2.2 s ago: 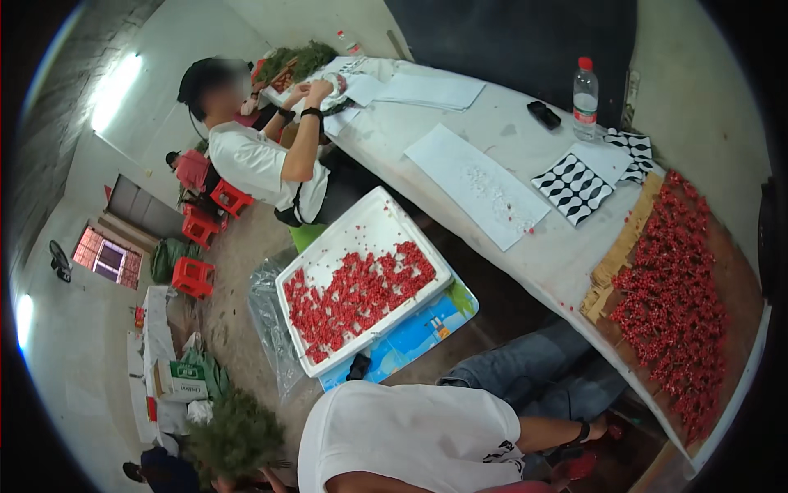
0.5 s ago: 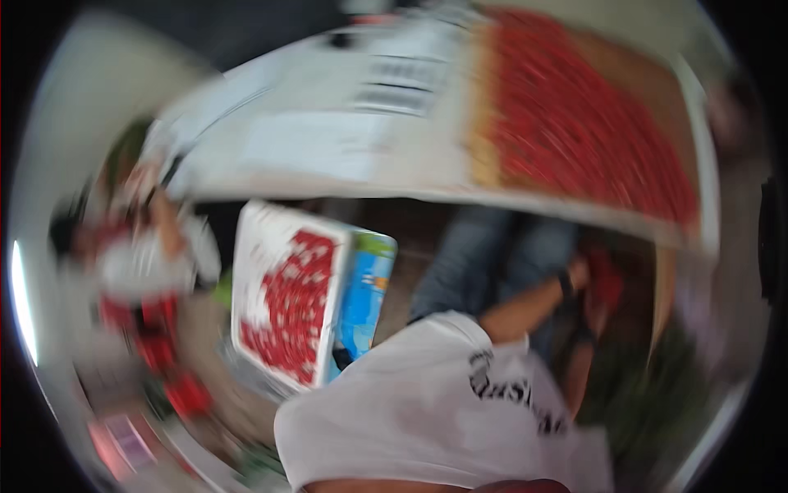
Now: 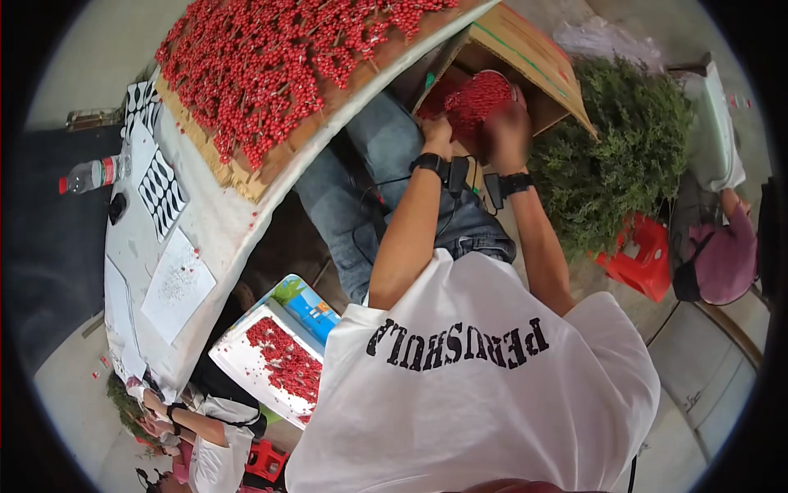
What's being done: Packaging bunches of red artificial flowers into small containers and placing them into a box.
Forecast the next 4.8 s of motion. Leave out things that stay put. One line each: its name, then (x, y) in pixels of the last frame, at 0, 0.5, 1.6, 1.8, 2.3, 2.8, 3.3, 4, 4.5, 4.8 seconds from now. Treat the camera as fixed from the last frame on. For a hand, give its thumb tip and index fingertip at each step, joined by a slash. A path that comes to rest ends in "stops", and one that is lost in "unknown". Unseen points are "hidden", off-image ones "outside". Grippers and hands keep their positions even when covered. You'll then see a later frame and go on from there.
small white patterned bowl: (495, 92) (493, 87) (473, 102) (495, 104) (493, 90) (484, 130) (462, 142) (451, 141) stops
artificial berry sprig: (456, 104) (454, 105) (455, 102) (453, 107) (452, 108) (459, 97) (481, 108) outside outside outside
left hand: (442, 112)/(429, 107) (443, 115)/(436, 112) (454, 124)/(452, 121) (453, 123)/(451, 120) (440, 126)/(443, 118) (450, 115)/(447, 113) (466, 134)/(467, 132) outside outside/(230, 4) (239, 2)/(228, 13)
right hand: (494, 110)/(514, 86) (489, 102)/(508, 81) (476, 115)/(478, 106) (499, 117)/(512, 103) (482, 106)/(508, 83) (476, 137)/(494, 128) (459, 149)/(472, 141) (451, 142)/(458, 141) (455, 150)/(458, 142) (454, 149)/(461, 144)

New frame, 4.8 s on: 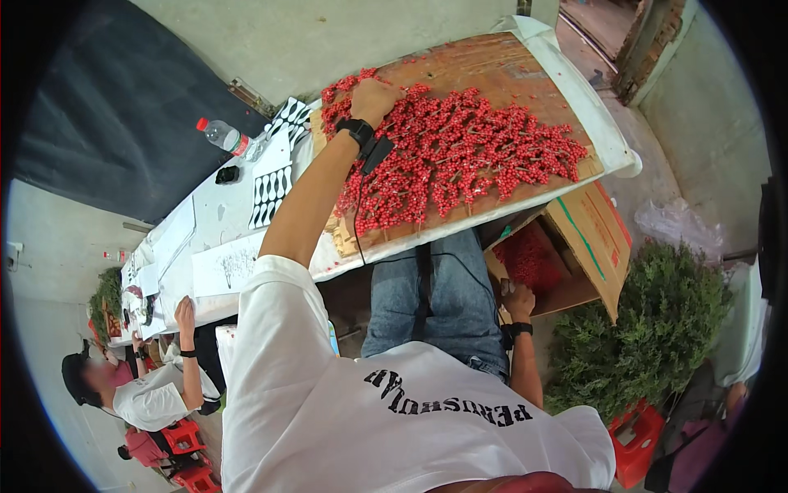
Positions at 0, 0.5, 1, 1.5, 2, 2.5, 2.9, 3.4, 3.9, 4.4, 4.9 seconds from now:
small white patterned bowl: (505, 288) hidden hidden hidden (548, 278) (530, 265) (537, 272) (547, 284) (549, 263) (549, 279) (549, 274)
artificial berry sprig: hidden (211, 283) (217, 284) (229, 272) (283, 252) (518, 259) (533, 265) (534, 254) (527, 256) (524, 248) (526, 244)
left hand: (401, 93)/(390, 97) (361, 151)/(368, 145) (226, 290)/(226, 294) (234, 287)/(231, 287) (265, 267)/(269, 261) (481, 284)/(480, 281) (500, 283)/(501, 282) (513, 258)/(518, 261) stops
right hand: (506, 293)/(514, 290) (512, 284)/(522, 289) (530, 283)/(535, 290) (535, 294)/(533, 288) (542, 276)/(552, 286) (525, 259)/(536, 259) (523, 262)/(526, 257) (550, 300)/(560, 294) (539, 274)/(563, 269) (540, 277)/(558, 278) (515, 259)/(513, 258)

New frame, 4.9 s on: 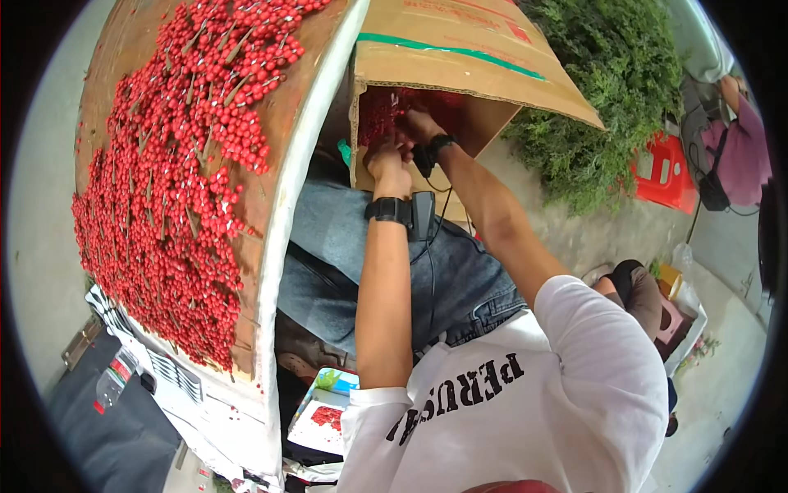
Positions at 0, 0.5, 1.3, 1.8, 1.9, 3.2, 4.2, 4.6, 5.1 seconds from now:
small white patterned bowl: (447, 103) (443, 102) (446, 94) hidden hidden (451, 98) (444, 116) (432, 102) (424, 155)
artificial berry sprig: (389, 113) (402, 123) (398, 124) (396, 117) (393, 113) (400, 122) (410, 129) (403, 125) (413, 112)
right hand: (398, 118)/(395, 119) (452, 123)/(467, 100) (436, 105)/(454, 89) (404, 103)/(404, 101) (395, 108)/(391, 111) (436, 100)/(452, 95) (450, 135)/(461, 103) (432, 130)/(455, 97) (426, 160)/(422, 142)

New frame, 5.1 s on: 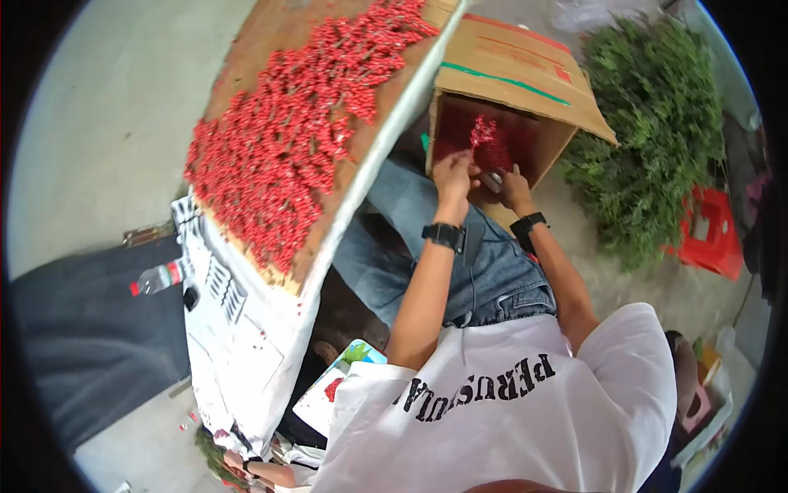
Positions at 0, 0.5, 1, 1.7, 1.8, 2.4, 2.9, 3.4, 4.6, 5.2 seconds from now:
small white patterned bowl: (492, 180) (493, 175) (493, 173) (495, 171) (493, 173) (492, 176) (495, 171) (511, 167) hidden hidden
artificial berry sprig: (481, 132) (476, 165) (471, 158) (220, 124) (225, 115) (251, 92) hidden hidden hidden hidden
left hand: (467, 155)/(471, 154) (444, 200)/(448, 201) (417, 203)/(421, 201) (204, 151)/(204, 149) (208, 136)/(207, 137) (241, 103)/(238, 108) (210, 133)/(203, 135) (280, 372)/(285, 370) (301, 349)/(281, 354) (291, 388)/(296, 396)
right hand: (493, 185)/(492, 169) (500, 189)/(493, 168) (498, 191)/(494, 173) (496, 188)/(499, 168) (496, 189)/(500, 169) (495, 191)/(491, 165) (496, 188)/(498, 165) (506, 170)/(500, 160) (516, 167)/(510, 161) (514, 160)/(507, 157)

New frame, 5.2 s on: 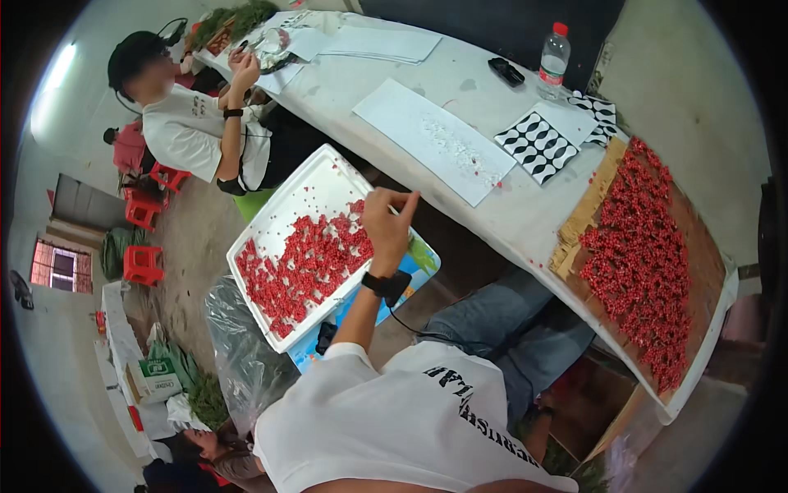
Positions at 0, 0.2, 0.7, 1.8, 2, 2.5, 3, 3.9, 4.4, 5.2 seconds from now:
small white patterned bowl: hidden hidden (535, 397) (535, 397) (535, 397) (535, 396) hidden hidden (547, 390) (576, 393)
artificial berry sprig: hidden hidden hidden (421, 136) (420, 135) (422, 138) (491, 238) (571, 398) (579, 382) (566, 365)
left hand: (417, 198)/(407, 203) (400, 186)/(393, 192) (406, 203)/(398, 204) (399, 148)/(392, 134) (402, 151)/(392, 138) (404, 147)/(398, 146) (474, 206)/(474, 197) (565, 387)/(557, 392) (567, 379)/(563, 382) (563, 369)/(562, 371)
right hand: (536, 388)/(539, 382) (533, 391)/(536, 385) (534, 390)/(543, 381) (533, 390)/(542, 382) (533, 392)/(543, 384) (535, 391)/(542, 384) (533, 389)/(540, 384) (553, 357)/(552, 358) (549, 386)/(553, 381) (563, 389)/(579, 402)

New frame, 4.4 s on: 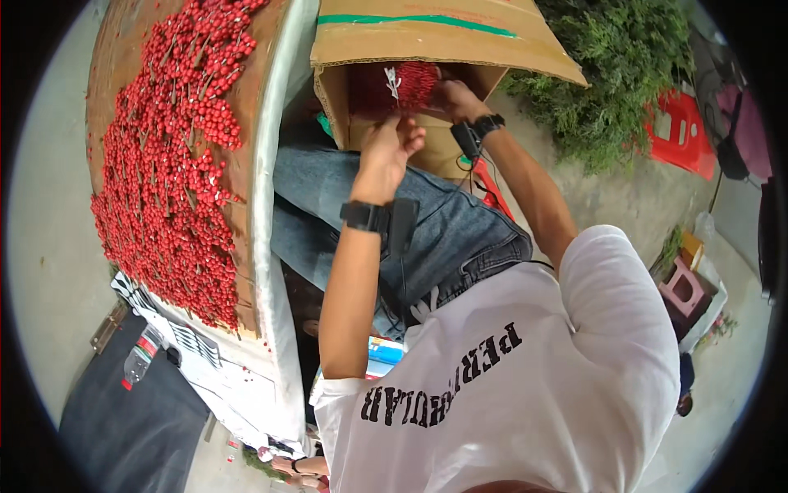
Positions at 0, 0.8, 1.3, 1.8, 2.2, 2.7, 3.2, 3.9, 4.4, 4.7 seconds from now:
small white patterned bowl: (437, 84) (415, 72) (439, 62) (414, 70) (417, 82) (410, 64) (411, 72) (398, 75) (407, 71) (414, 78)
artificial berry sprig: (393, 85) (388, 87) (383, 86) (379, 90) (388, 94) (389, 93) (382, 97) (392, 96) (386, 86) (388, 85)
left hand: (396, 112)/(403, 114) (394, 91)/(398, 88) (390, 99)/(392, 99) (383, 104)/(386, 99) (391, 108)/(396, 105) (385, 108)/(390, 108) (386, 99)/(380, 104) (384, 103)/(388, 107) (385, 99)/(385, 103) (382, 95)/(379, 96)
right hand: (430, 87)/(421, 79) (417, 97)/(427, 59) (435, 72)/(444, 53) (401, 79)/(394, 73) (419, 100)/(429, 70) (404, 74)/(414, 53) (397, 66)/(391, 65) (397, 98)/(408, 65) (400, 67)/(401, 59) (423, 89)/(421, 75)

